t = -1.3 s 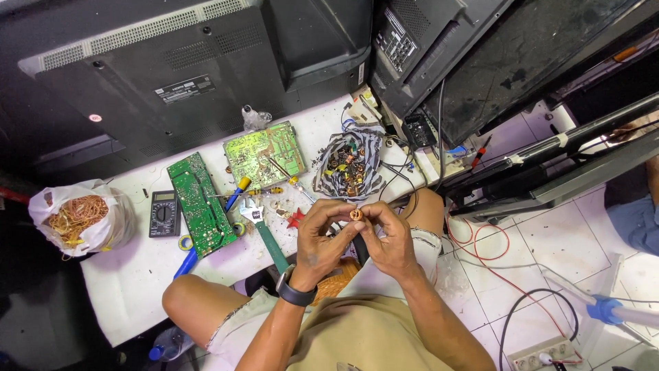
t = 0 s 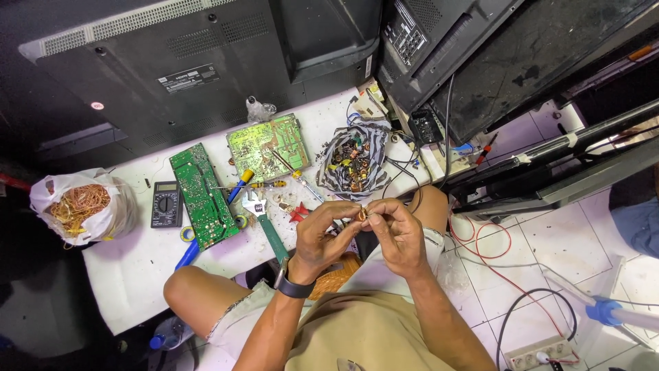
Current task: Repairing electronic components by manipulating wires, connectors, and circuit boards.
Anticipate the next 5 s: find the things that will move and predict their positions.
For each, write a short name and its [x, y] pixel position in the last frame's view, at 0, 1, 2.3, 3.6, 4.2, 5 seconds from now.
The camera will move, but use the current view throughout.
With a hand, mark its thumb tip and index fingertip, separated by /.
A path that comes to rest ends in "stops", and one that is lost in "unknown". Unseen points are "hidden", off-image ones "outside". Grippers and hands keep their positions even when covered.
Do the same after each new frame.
small copper wire coil: [362, 213] [361, 219] [367, 221] [365, 231] [358, 225] [356, 223]
left hand: [362, 221]/[359, 211] [361, 229]/[356, 210] [357, 222]/[357, 223] [358, 237]/[362, 233] [346, 229]/[350, 230] [337, 227]/[332, 243]
right hand: [374, 215]/[369, 215] [366, 225]/[367, 222] [376, 222]/[368, 211] [372, 235]/[368, 228] [359, 233]/[359, 223] [366, 224]/[366, 215]

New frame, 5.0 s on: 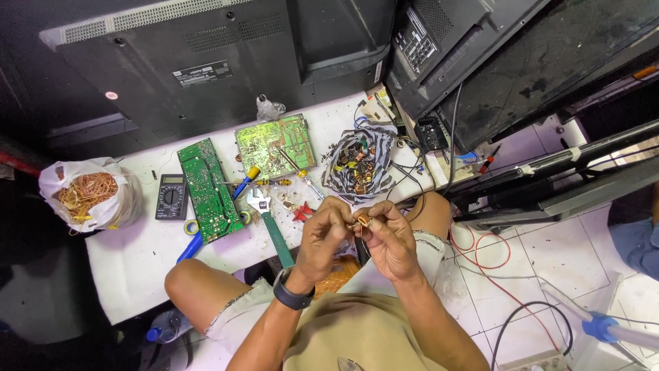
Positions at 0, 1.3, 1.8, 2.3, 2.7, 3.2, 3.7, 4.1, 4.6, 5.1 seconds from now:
small copper wire coil: [362, 221] [366, 222] [368, 223] [361, 229] [360, 231] [353, 224] [353, 216] [340, 210] [348, 210] [347, 208]
left hand: [345, 223]/[339, 238] [363, 231]/[357, 220] [363, 234]/[362, 224] [355, 233]/[358, 238] [351, 233]/[346, 209] [352, 234]/[348, 207] [356, 223]/[357, 203] [342, 218]/[342, 198] [356, 217]/[351, 197] [353, 215]/[346, 196]
right hand: [372, 222]/[372, 214] [369, 229]/[372, 207] [368, 232]/[375, 206] [366, 232]/[361, 223] [363, 239]/[365, 215] [363, 231]/[368, 224] [372, 225]/[369, 229] [355, 223]/[363, 210] [356, 214]/[354, 212] [359, 216]/[354, 205]

